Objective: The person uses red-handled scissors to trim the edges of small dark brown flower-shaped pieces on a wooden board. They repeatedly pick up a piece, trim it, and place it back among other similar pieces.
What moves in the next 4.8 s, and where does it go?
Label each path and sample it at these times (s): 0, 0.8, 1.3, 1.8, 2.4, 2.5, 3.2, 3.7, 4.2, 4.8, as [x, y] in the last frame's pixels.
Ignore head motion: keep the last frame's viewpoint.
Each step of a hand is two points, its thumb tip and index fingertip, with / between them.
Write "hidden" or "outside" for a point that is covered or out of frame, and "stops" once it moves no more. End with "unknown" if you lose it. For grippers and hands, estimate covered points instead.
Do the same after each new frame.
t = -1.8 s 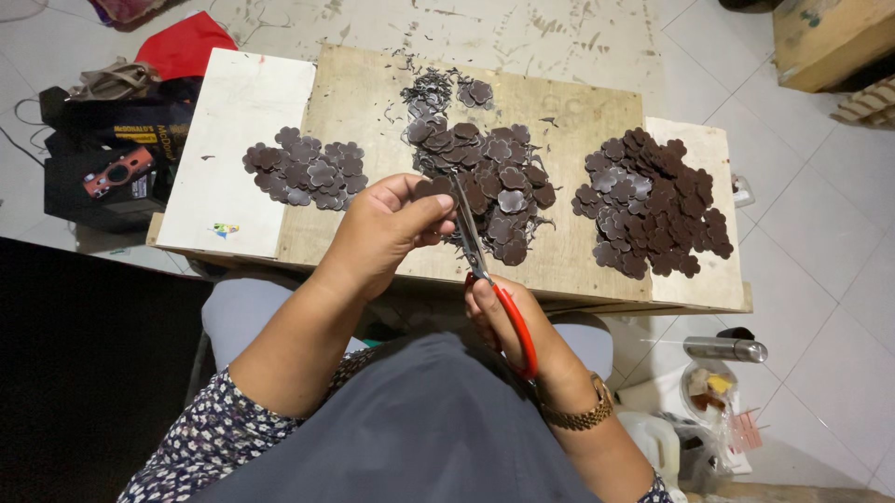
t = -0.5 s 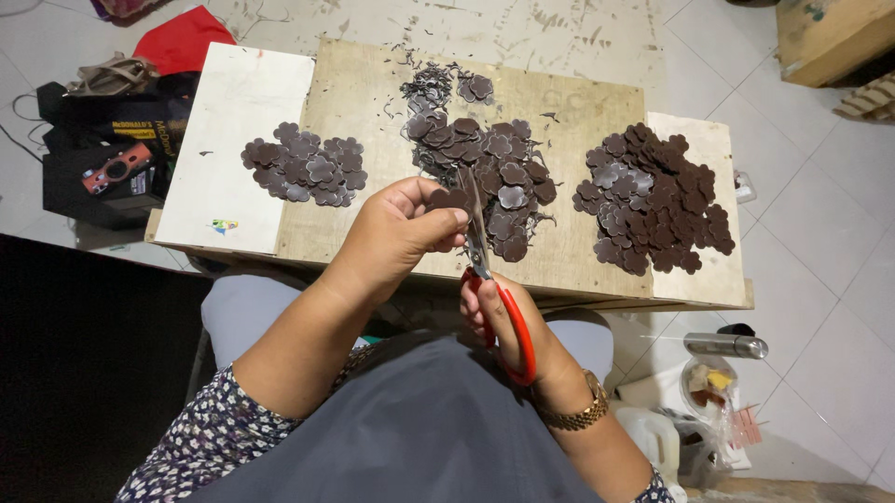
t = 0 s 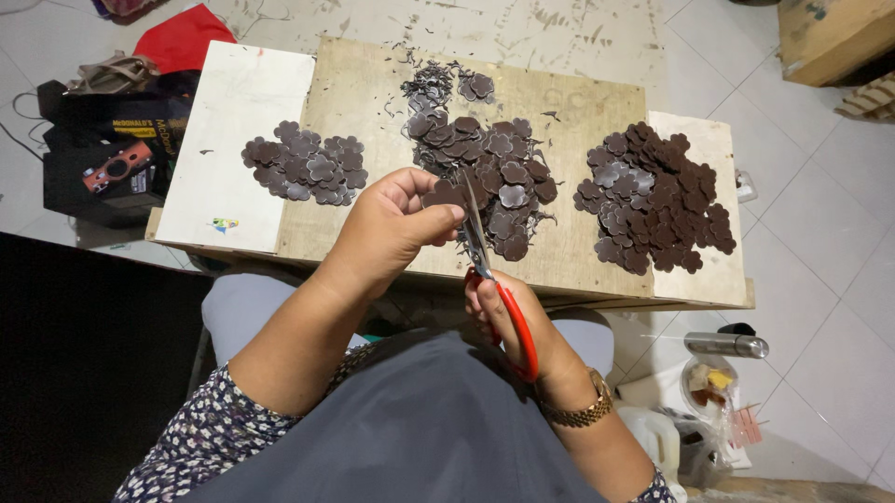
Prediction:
red-handled scissors: [485, 272] [491, 252] [507, 221] [532, 187] [566, 144] [571, 136] [536, 184] [536, 250] [514, 266] [524, 269]
dark brown flower-shaped piece: [446, 200] [461, 178] [472, 145] [506, 122] [539, 78] [544, 69] [500, 120] [497, 176] [476, 196] [491, 203]
left hand: [453, 208]/[446, 191] [470, 193]/[454, 162] [482, 155]/[464, 128] [515, 135]/[498, 107] [546, 90]/[526, 67] [555, 78]/[534, 55] [508, 138]/[485, 107] [502, 186]/[480, 158] [482, 210]/[463, 182] [495, 210]/[481, 203]
right hand: [485, 281]/[477, 311] [494, 267]/[479, 288] [513, 225]/[500, 260] [541, 196]/[516, 222] [574, 146]/[550, 183] [582, 134]/[554, 171] [544, 205]/[516, 227] [551, 266]/[500, 283] [525, 294]/[500, 303] [535, 300]/[494, 294]

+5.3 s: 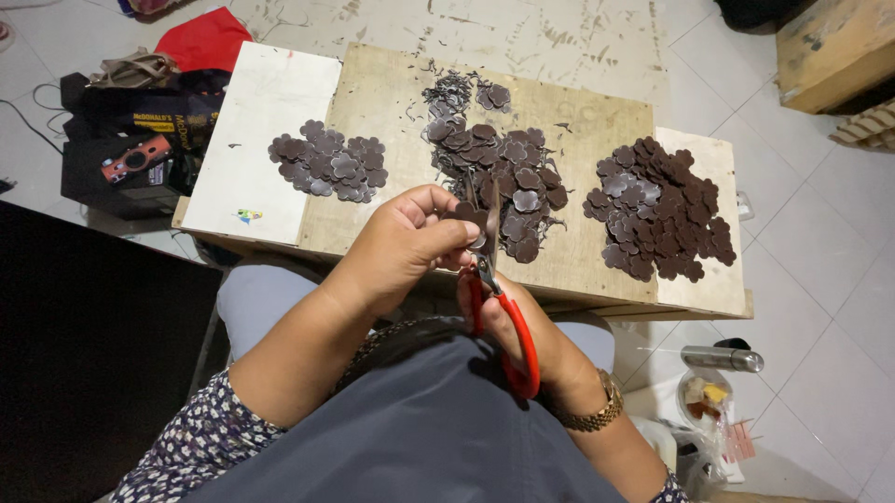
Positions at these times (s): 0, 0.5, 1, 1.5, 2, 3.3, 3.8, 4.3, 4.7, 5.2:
red-handled scissors: [489, 284] [493, 278] [484, 273] [481, 273] [477, 275] [486, 266] [492, 259] [496, 250] [517, 253] [532, 297]
dark brown flower-shaped piece: [467, 222] [470, 217] [451, 211] [449, 210] [455, 219] [458, 219] [473, 217] [476, 217] [444, 204] hidden
left hand: [467, 226]/[458, 217] [469, 221]/[462, 215] [454, 218]/[443, 210] [453, 218]/[444, 211] [456, 223]/[451, 216] [461, 215]/[460, 215] [472, 210]/[468, 212] [471, 206]/[470, 204] [439, 208]/[443, 201] [351, 189]/[288, 148]
right hand: [489, 306]/[464, 305] [493, 297]/[472, 303] [478, 295]/[471, 305] [475, 291]/[468, 304] [479, 298]/[456, 297] [489, 286]/[471, 298] [490, 269]/[476, 293] [497, 251]/[481, 285] [495, 256]/[493, 278] [504, 304]/[514, 319]

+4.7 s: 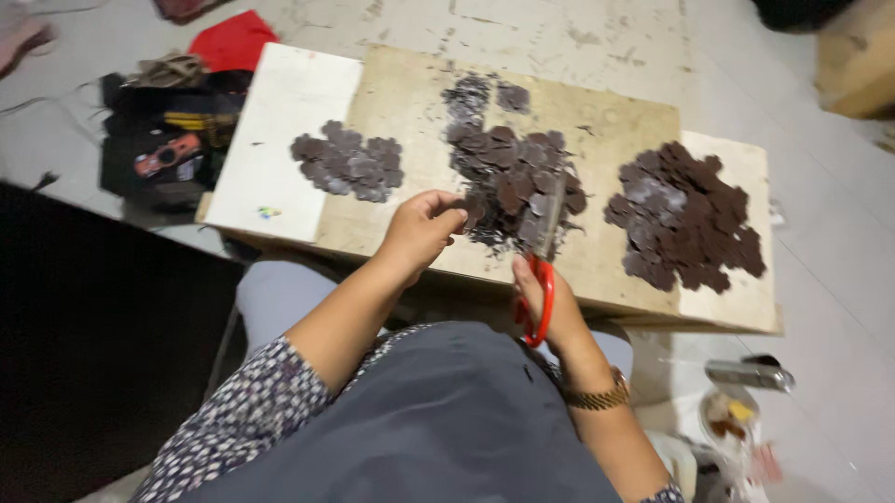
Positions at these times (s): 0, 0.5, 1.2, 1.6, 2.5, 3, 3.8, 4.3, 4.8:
red-handled scissors: [543, 261] [556, 305] [546, 324] [540, 332] [529, 337] [532, 328] [536, 327] [532, 330] [574, 275]
dark brown flower-shaped piece: hidden hidden hidden hidden hidden [462, 226] [469, 194] [477, 205] [482, 195]
left hand: [465, 215]/[469, 208] [377, 194]/[318, 153] [471, 282]/[446, 202] [462, 243]/[458, 188] [455, 228]/[455, 197] [463, 214]/[452, 206] [450, 208]/[445, 191] [446, 218]/[441, 217] [457, 209]/[451, 199]
right hand: [521, 264]/[518, 286] [528, 312]/[537, 327] [522, 322]/[533, 326] [514, 332]/[526, 333] [504, 333]/[515, 340] [509, 326]/[520, 328] [510, 325]/[520, 335] [507, 326]/[517, 332] [552, 274]/[536, 287]

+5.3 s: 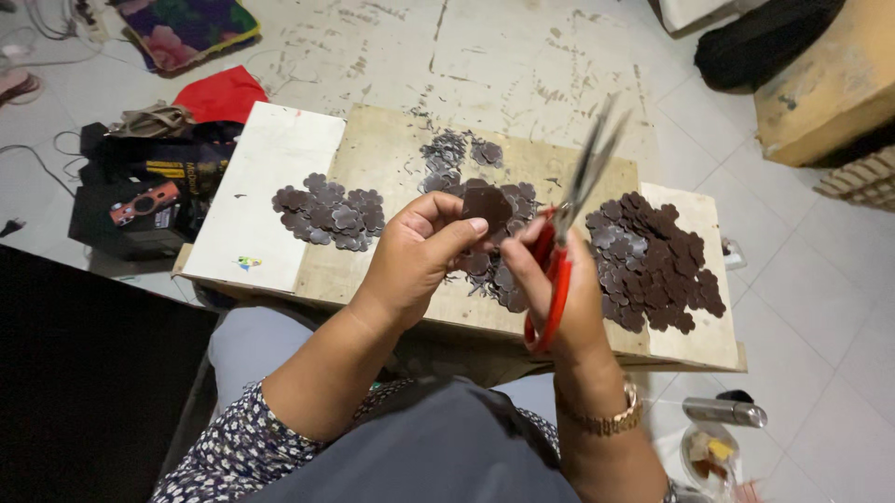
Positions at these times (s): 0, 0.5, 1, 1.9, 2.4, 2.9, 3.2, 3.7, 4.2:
red-handled scissors: [562, 231] [501, 289] [496, 283] [498, 287] stops
dark brown flower-shaped piece: [485, 208] [486, 202] [482, 204] [476, 205] [475, 206] [473, 213] [473, 212] [475, 216] [476, 230]
right hand: [511, 246]/[524, 244] [488, 302]/[468, 305] [490, 291]/[465, 306] [495, 296]/[477, 316] [489, 295]/[479, 317] [490, 301]/[472, 319] [488, 296]/[473, 317] [493, 299]/[474, 317] [495, 307]/[469, 318]

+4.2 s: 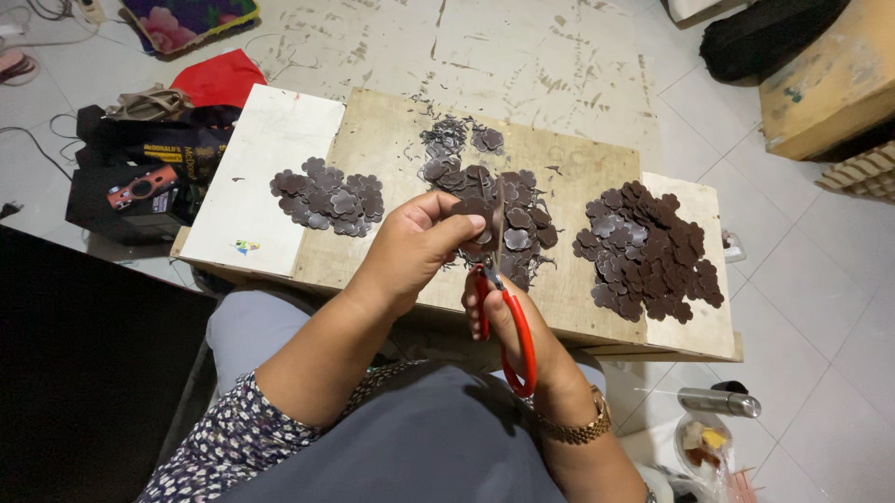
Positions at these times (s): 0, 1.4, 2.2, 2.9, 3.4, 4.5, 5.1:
dark brown flower-shaped piece: [475, 218] [475, 225] [484, 228] [488, 223] [479, 219] [459, 201] [455, 191]
left hand: [473, 221]/[477, 219] [473, 223]/[473, 230] [481, 228]/[482, 233] [489, 227]/[484, 233] [478, 221]/[475, 225] [459, 205]/[460, 206] [454, 199]/[451, 196]
right hand: [494, 294]/[467, 305] [501, 309]/[471, 315] [507, 301]/[478, 316] [501, 278]/[477, 300] [496, 276]/[478, 304] [485, 275]/[474, 308] [478, 276]/[468, 308]

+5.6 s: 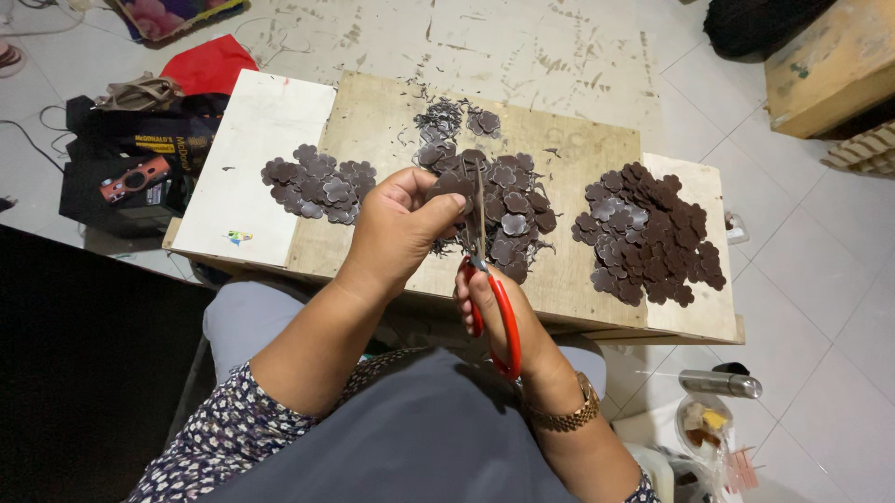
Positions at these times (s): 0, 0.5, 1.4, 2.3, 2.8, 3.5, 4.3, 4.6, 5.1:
dark brown flower-shaped piece: [454, 191] [449, 193] [449, 199] [450, 201] [448, 199] [448, 201] [456, 212] stops
left hand: [458, 199]/[452, 197] [455, 199]/[449, 197] [454, 209]/[450, 200] [457, 213]/[440, 182] [456, 211]/[437, 179] [453, 215]/[437, 184] [457, 222]/[449, 212] [454, 218]/[449, 215] [460, 221]/[458, 221]

